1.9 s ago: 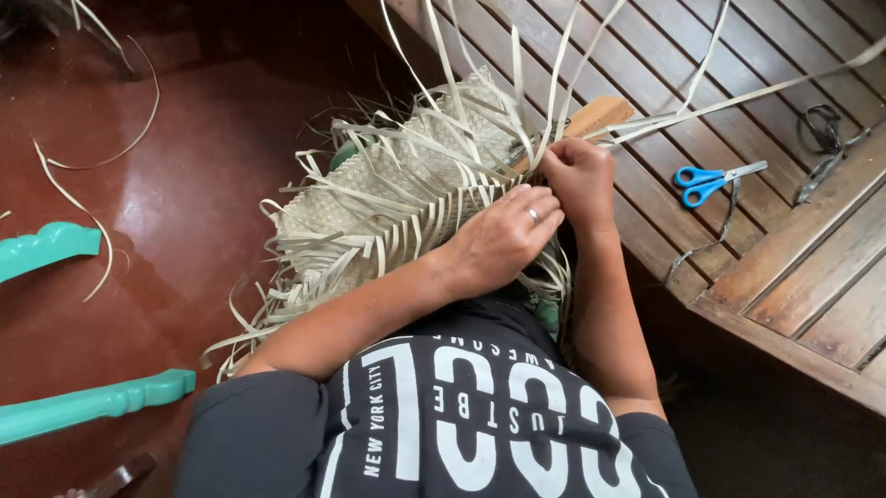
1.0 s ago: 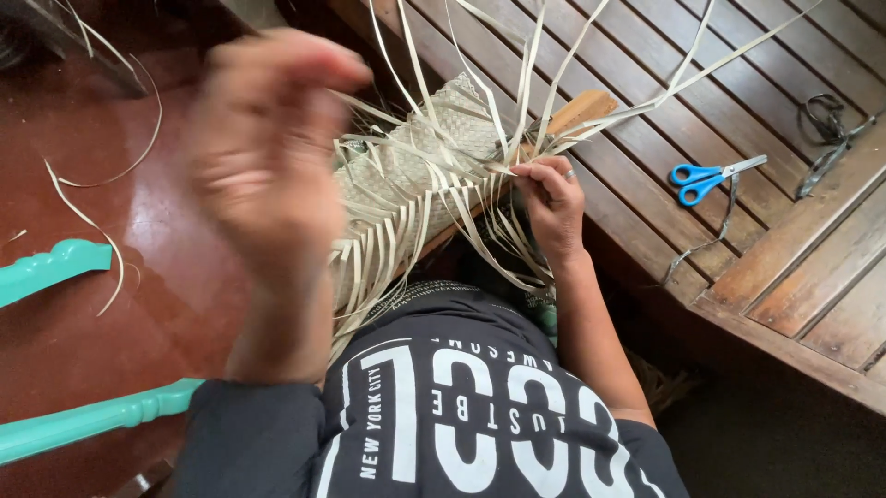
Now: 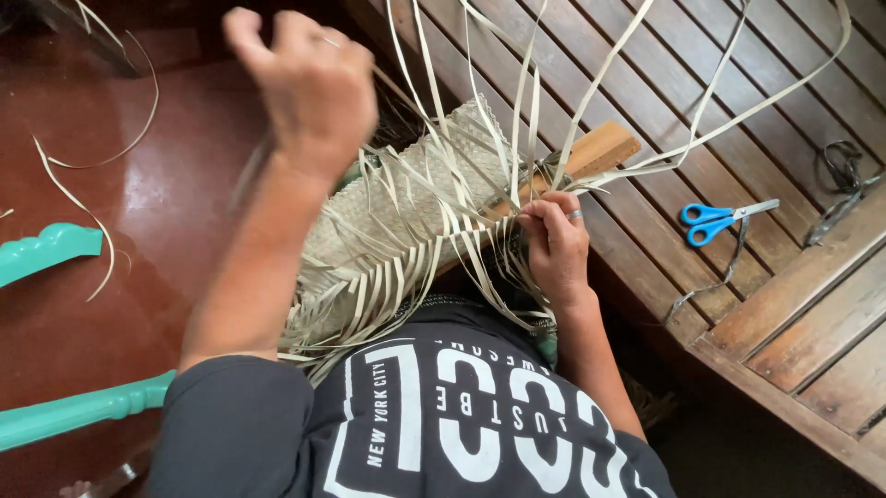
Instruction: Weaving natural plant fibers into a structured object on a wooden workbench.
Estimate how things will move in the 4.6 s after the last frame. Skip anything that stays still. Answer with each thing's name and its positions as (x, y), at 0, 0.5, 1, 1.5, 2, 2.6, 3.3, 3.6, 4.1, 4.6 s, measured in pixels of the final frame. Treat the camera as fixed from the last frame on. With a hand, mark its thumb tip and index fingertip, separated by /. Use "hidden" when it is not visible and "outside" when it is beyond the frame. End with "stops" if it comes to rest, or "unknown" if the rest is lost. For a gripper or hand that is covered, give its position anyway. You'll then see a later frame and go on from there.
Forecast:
woven palm-leaf piece with loose strands: (401, 214) (379, 200) (370, 225) (386, 208) (396, 207) (390, 205) (406, 213) stops
flat wooden stick: (598, 149) (582, 156) (569, 158) (583, 150) (594, 153) (591, 152) (598, 154) (602, 157) (602, 161) (605, 164)
left hand: (345, 67)/(355, 61) (517, 186)/(517, 196) (238, 18)/(264, 42) (495, 205)/(499, 211) (494, 209)/(488, 230) (502, 222)/(496, 231) (525, 222)/(516, 221) (530, 224)/(522, 222) (517, 220)/(515, 220) (519, 226)/(517, 231)
right hand: (523, 215)/(526, 213) (529, 208)/(527, 209) (513, 233)/(516, 231) (518, 220)/(521, 209) (530, 231)/(518, 237) (516, 206)/(528, 213) (516, 237)/(518, 249) (533, 218)/(532, 225) (516, 210)/(526, 209) (512, 265)/(520, 273)

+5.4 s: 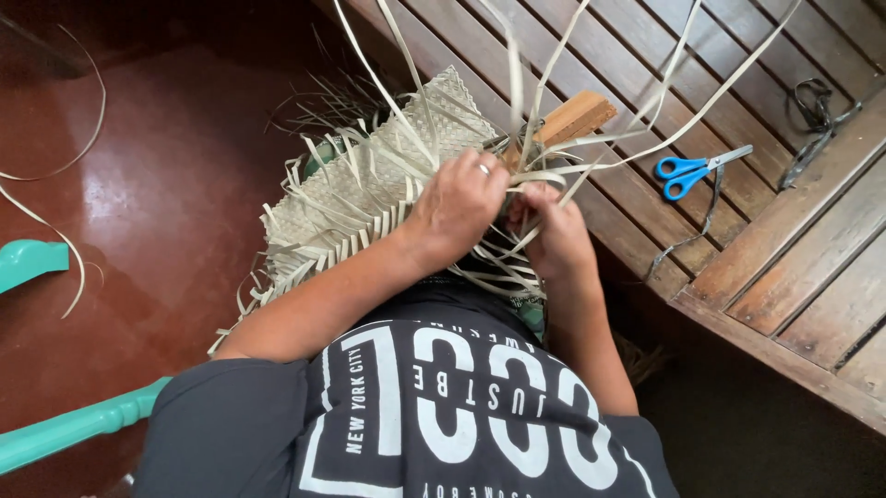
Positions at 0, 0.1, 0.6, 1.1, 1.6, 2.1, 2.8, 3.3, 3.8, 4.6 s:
woven palm-leaf piece with loose strands: (374, 191) (375, 192) (377, 189) (379, 189) (380, 191) (380, 185) (378, 176) (371, 171) (384, 184) (388, 181)
left hand: (490, 178)/(496, 184) (490, 179)/(496, 188) (501, 189)/(501, 189) (500, 187)/(496, 193) (497, 178)/(497, 177) (505, 172)/(498, 183) (505, 180)/(501, 182) (508, 178)/(502, 177) (511, 174)/(506, 176) (500, 167)/(501, 176)
right hand: (526, 192)/(521, 201) (548, 179)/(543, 198) (519, 174)/(529, 171) (502, 237)/(517, 220) (513, 203)/(512, 194) (521, 214)/(542, 207) (503, 209)/(514, 205) (508, 204)/(520, 210) (537, 177)/(543, 179) (545, 195)/(549, 198)

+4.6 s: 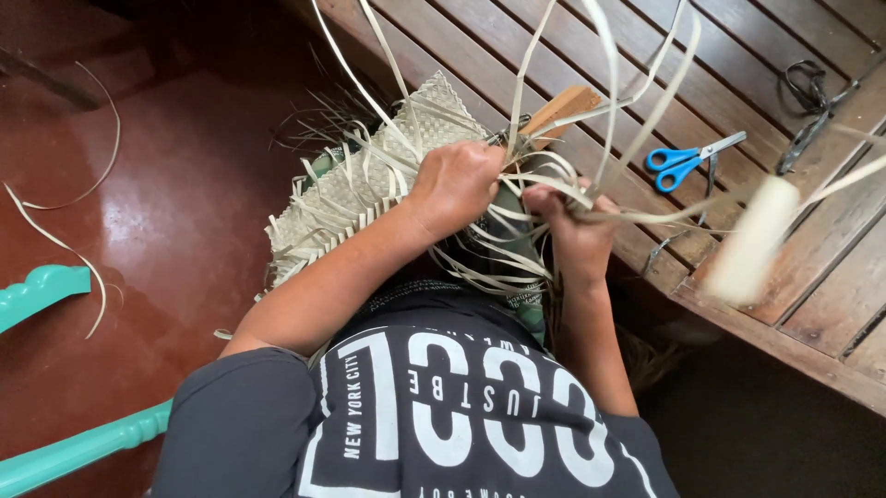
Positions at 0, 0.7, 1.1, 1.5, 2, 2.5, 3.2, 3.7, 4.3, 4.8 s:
woven palm-leaf piece with loose strands: (374, 187) (362, 196) (395, 215) (375, 218) (353, 215) (362, 215) (366, 210) (331, 219) (310, 229) (328, 246)
flat wooden stick: (562, 112) (556, 122) (549, 121) (534, 126) (547, 127) (548, 137) (546, 132) (539, 137) (526, 139) (495, 146)
left hand: (485, 168)/(487, 176) (473, 176)/(495, 183) (515, 15)/(502, 43) (449, 98)/(449, 98) (500, 169)/(484, 150) (521, 198)/(521, 203) (469, 264)/(473, 240) (442, 195)/(449, 197) (404, 195)/(420, 186) (263, 112)/(265, 105)
right hand: (526, 192)/(531, 195) (504, 262)/(492, 247) (534, 267)/(521, 259) (554, 260)/(551, 252) (514, 204)/(507, 196) (547, 215)/(550, 218) (755, 342)/(751, 287) (483, 195)/(493, 176) (449, 201)/(438, 185) (442, 200)/(444, 183)

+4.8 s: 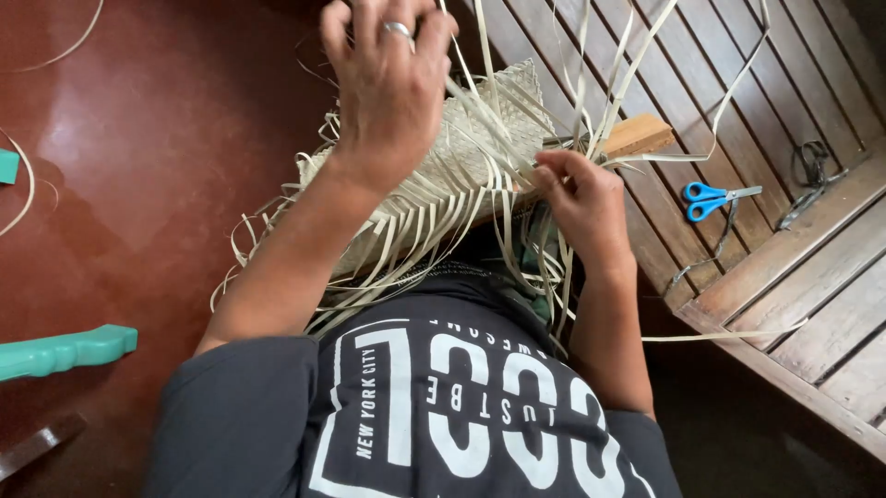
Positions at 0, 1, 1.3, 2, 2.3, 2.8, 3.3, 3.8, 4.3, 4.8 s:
left hand: (423, 37)/(443, 29) (555, 176)/(563, 184) (573, 249)/(572, 254) (559, 220)/(564, 196) (549, 226)/(560, 199) (574, 240)/(585, 220) (567, 183)/(569, 189) (417, 163)/(407, 179) (431, 192)/(420, 211) (424, 213)/(414, 216)
right hand: (535, 178)/(538, 163) (604, 183)/(606, 170) (583, 173)/(583, 161) (571, 155)/(580, 164) (561, 168)/(577, 169) (440, 262)/(442, 255) (602, 208)/(605, 204) (595, 179)/(578, 192) (591, 168)/(573, 174) (578, 178)/(572, 180)

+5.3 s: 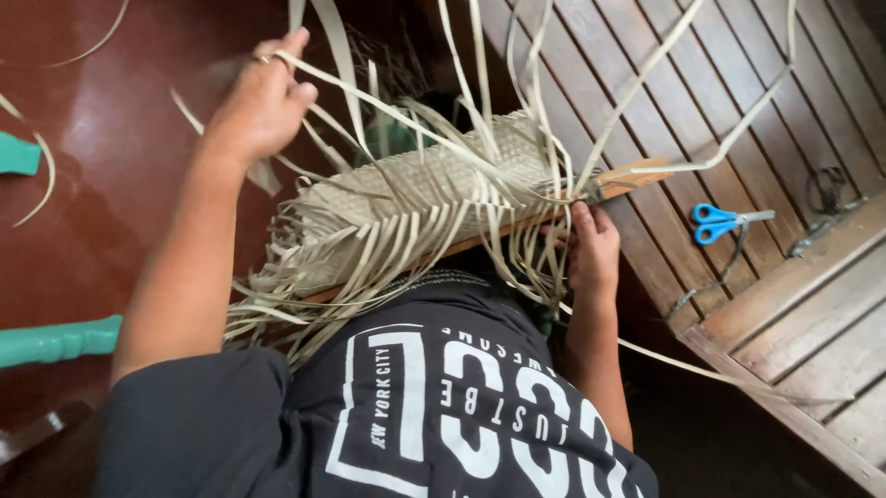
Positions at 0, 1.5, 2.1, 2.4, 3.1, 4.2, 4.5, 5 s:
woven palm-leaf piece with loose strands: (415, 208) (426, 178) (435, 166) (436, 166) (435, 172) stops
flat wooden stick: (630, 177) (656, 160) (641, 160) stops
left hand: (305, 87)/(302, 34) (543, 195)/(535, 207) (544, 181)/(542, 197) (553, 189)/(545, 201) (550, 193)/(547, 195) (552, 199)/(548, 195) (553, 191)/(552, 191) (560, 194)/(550, 189)
right hand: (578, 205)/(571, 200) (567, 181)/(609, 134) (550, 236)/(577, 203) (534, 241)/(556, 216) (541, 222)/(542, 223) (556, 217)/(553, 205) (545, 214)/(544, 213) (545, 220)/(550, 217)

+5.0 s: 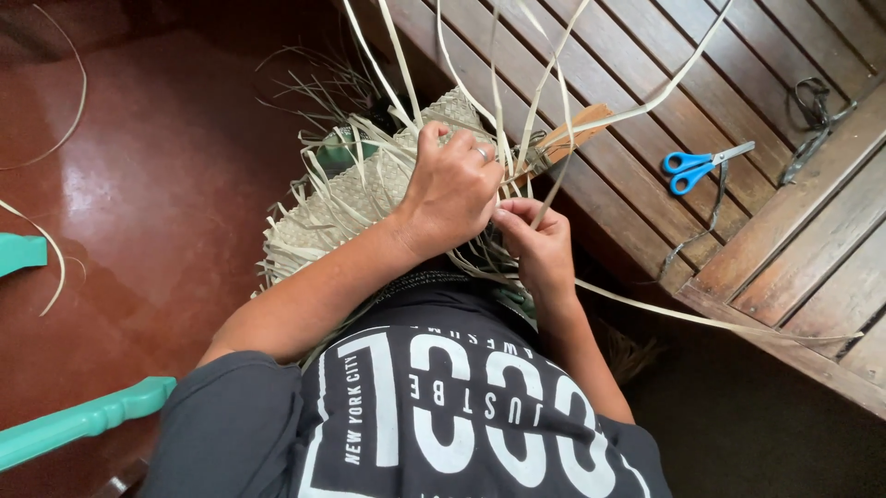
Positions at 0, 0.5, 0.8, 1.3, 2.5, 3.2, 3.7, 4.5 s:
woven palm-leaf piece with loose strands: (374, 194) (375, 198) (372, 197) (376, 198) (402, 181) stops
flat wooden stick: (577, 129) (582, 137) (589, 132) (583, 135) (596, 133) (592, 136) (598, 134) (602, 134)
left hand: (499, 183)/(488, 180) (498, 189)/(493, 180) (496, 187)/(497, 187) (501, 182)/(501, 185) (511, 189)/(505, 187) (519, 184)/(504, 180) (516, 187)/(506, 177) (515, 184)/(507, 186)
right hand: (496, 211)/(501, 206) (559, 178)/(577, 176) (525, 165)/(528, 163) (561, 205)/(580, 196) (521, 215)/(533, 217) (514, 208)/(515, 206) (552, 191)/(570, 181) (545, 159)/(548, 166)

